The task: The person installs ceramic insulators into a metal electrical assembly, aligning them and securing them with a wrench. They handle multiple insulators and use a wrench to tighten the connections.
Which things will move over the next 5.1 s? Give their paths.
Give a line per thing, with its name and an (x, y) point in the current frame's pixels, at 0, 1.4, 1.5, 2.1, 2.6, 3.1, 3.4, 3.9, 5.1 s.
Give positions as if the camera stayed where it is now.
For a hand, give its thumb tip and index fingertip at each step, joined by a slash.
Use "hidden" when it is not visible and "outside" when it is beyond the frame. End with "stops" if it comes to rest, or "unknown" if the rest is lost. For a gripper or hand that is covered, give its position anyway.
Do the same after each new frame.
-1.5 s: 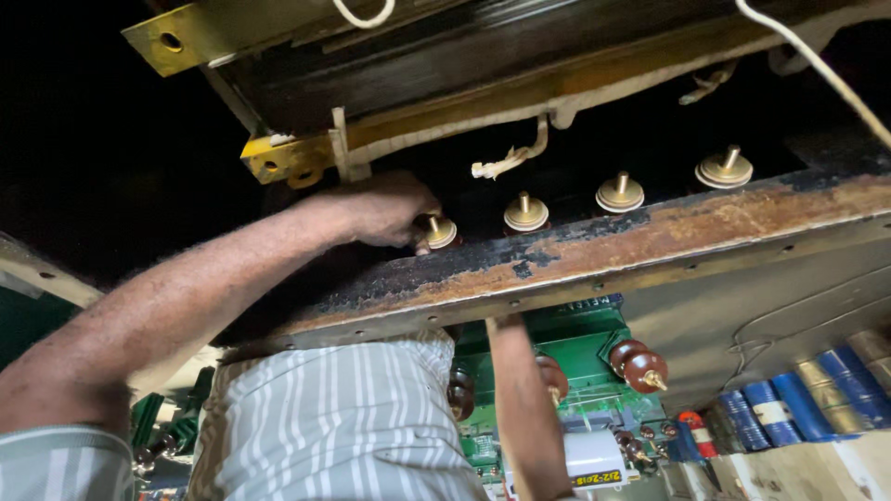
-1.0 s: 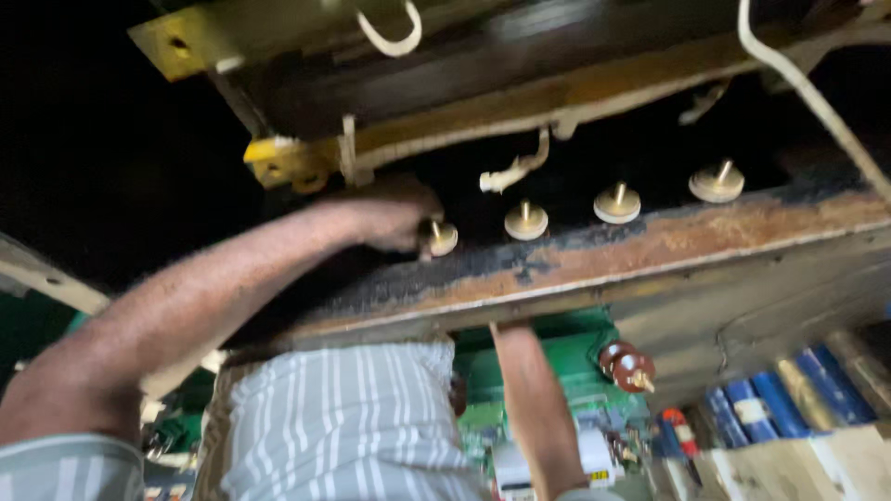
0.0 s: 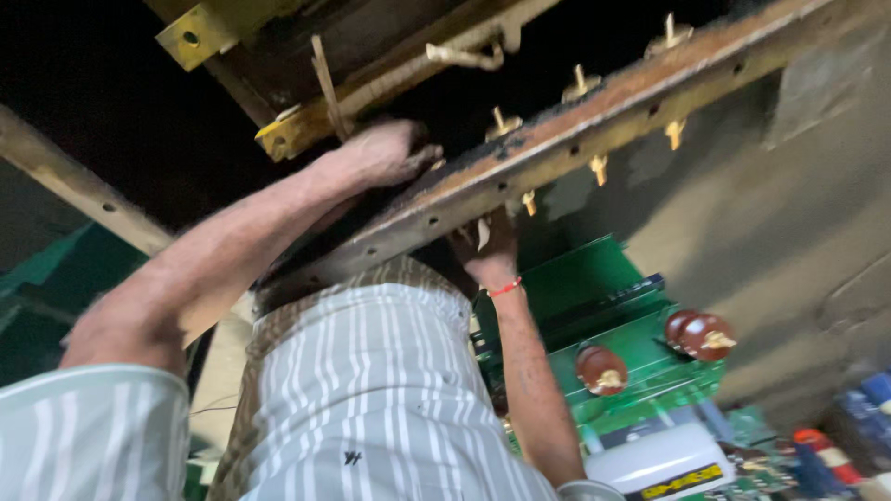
brown ceramic insulator with brass stud: (457, 195) (429, 212) (427, 208) (431, 207) (439, 210) (439, 212) (451, 210) (445, 208) (438, 199)
left hand: (448, 152)/(433, 146) (443, 153)/(433, 150) (443, 151)/(437, 150) (450, 157)/(438, 161) (456, 159)/(453, 158) (452, 154)/(446, 154) (456, 155)/(447, 153) (454, 152)/(434, 160) (440, 142)/(437, 139)
right hand: (449, 231)/(479, 194) (414, 203)/(434, 189) (410, 198)/(429, 184) (414, 205)/(431, 181) (419, 204)/(436, 189) (421, 211)/(458, 181) (414, 225)/(418, 217) (416, 211)/(419, 201) (412, 207)/(426, 188)

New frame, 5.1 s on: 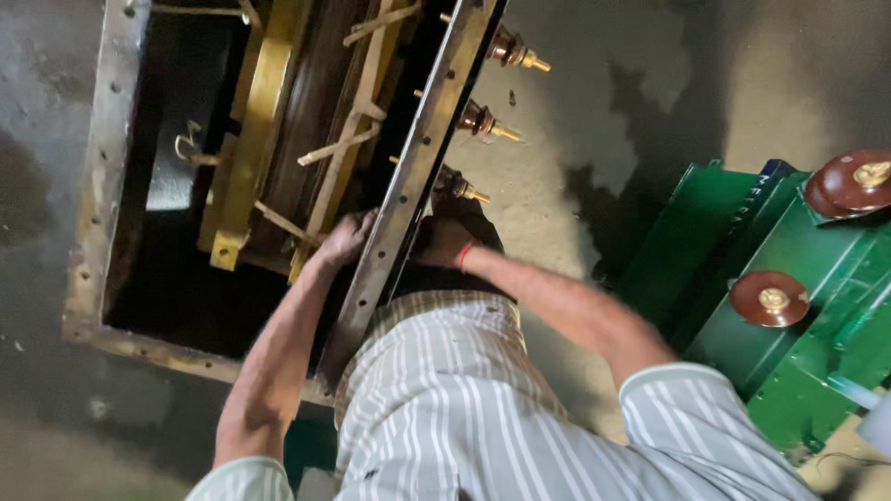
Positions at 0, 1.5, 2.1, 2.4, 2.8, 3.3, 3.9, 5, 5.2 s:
small silver open-ended wrench: hidden hidden hidden hidden outside outside (371, 428) outside (404, 438)
left hand: (385, 201)/(395, 202) (331, 201)/(322, 204) outside outside outside outside (376, 455)/(384, 419) outside (366, 456)/(375, 450)
right hand: (411, 258)/(414, 239) (428, 244)/(426, 227) (416, 297)/(410, 279) (398, 368)/(393, 349) (373, 397)/(366, 378) (362, 392)/(356, 375) (363, 421)/(351, 403) outside/(387, 476) (415, 426)/(412, 413)

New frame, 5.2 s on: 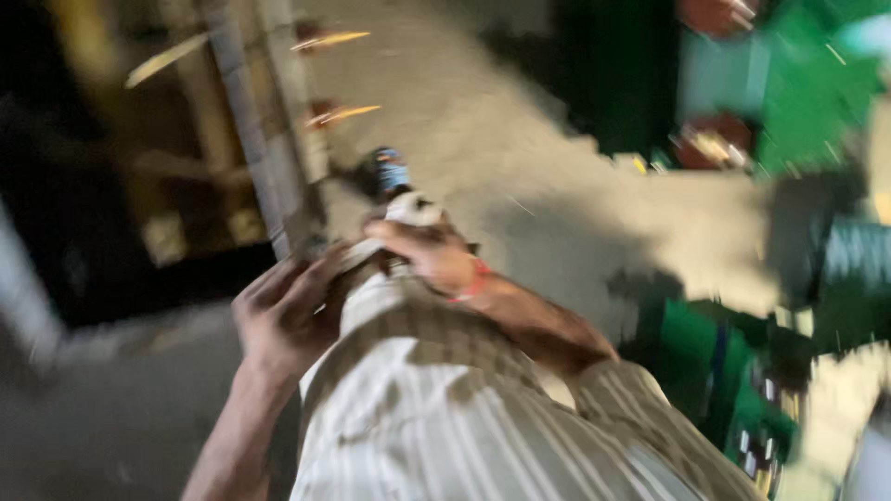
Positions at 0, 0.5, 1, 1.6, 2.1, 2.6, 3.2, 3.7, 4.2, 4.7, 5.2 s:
small silver open-ended wrench: (376, 242) (405, 218) (458, 317) (563, 446) (593, 461) outside outside outside outside outside outside
left hand: (347, 274)/(340, 251) (384, 251)/(379, 226) (421, 318)/(422, 305) (551, 362)/(563, 340) (624, 354)/(621, 342) outside outside outside outside outside outside
right hand: (384, 230)/(378, 224) (424, 196)/(407, 196) (480, 349)/(463, 343) (580, 449)/(571, 442) (606, 456)/(601, 451) outside outside outside outside outside outside

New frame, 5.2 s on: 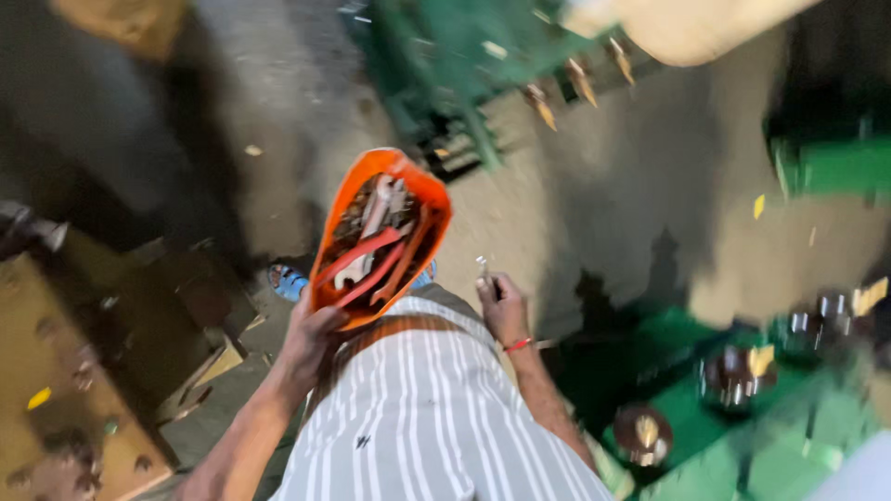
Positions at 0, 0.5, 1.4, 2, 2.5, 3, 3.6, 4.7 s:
small silver open-ended wrench: (490, 285) (657, 306) outside outside outside outside outside outside
orange plastic container of tools: (379, 237) (634, 189) (734, 54) outside outside outside stops
left hand: (342, 317)/(342, 272) (579, 213)/(583, 185) (789, 86)/(746, 75) outside outside outside outside outside
right hand: (484, 282)/(487, 281) (637, 296)/(632, 296) outside outside outside outside outside outside

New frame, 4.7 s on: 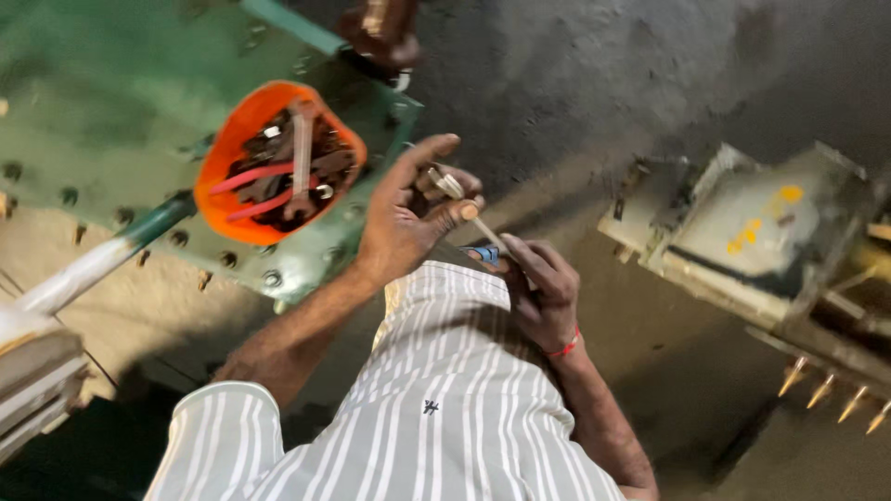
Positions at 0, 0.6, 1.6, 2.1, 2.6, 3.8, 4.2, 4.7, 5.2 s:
large silver open-ended wrench: (484, 230) (721, 344) (746, 404) (777, 401) (703, 380) (688, 356) (692, 358) (760, 392) (716, 378)
left hand: (470, 209)/(449, 137) (748, 330)/(771, 296) (813, 386)/(801, 362) (813, 378)/(799, 353) (817, 380)/(807, 353) (812, 371)/(799, 347) (824, 377)/(808, 356) stops
right hand: (507, 264)/(503, 237) (696, 383)/(700, 366) (732, 410)/(731, 411) (771, 402)/(769, 404) (739, 399)/(733, 383) (694, 347)/(686, 339) (699, 348)/(688, 337) (752, 384)/(755, 396) (755, 391)/(753, 378)

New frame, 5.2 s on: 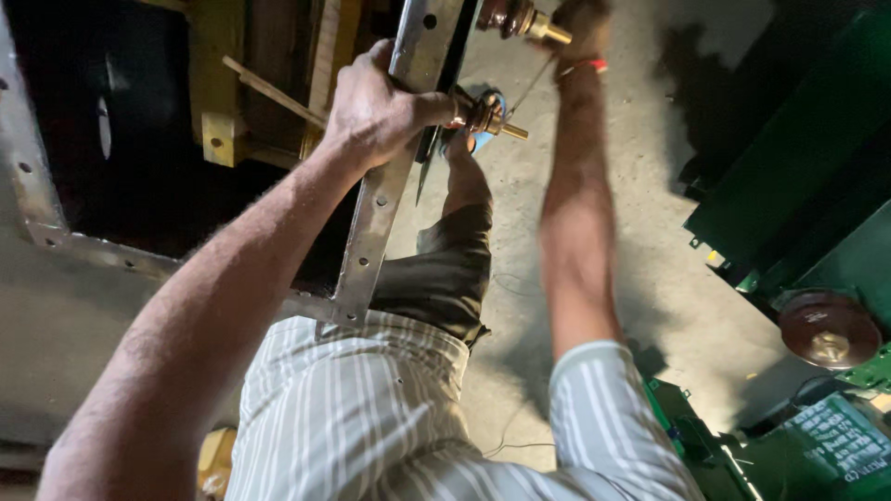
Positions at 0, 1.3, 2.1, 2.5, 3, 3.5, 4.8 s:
large silver open-ended wrench: (533, 81) hidden (491, 135) (502, 178) (531, 82) (606, 131) (526, 88)
left hand: (445, 113)/(419, 69) (448, 116)/(416, 69) (441, 104)/(420, 70) (458, 100)/(418, 54) (459, 121)/(419, 71) (463, 101)/(427, 55) (458, 130)/(425, 66)

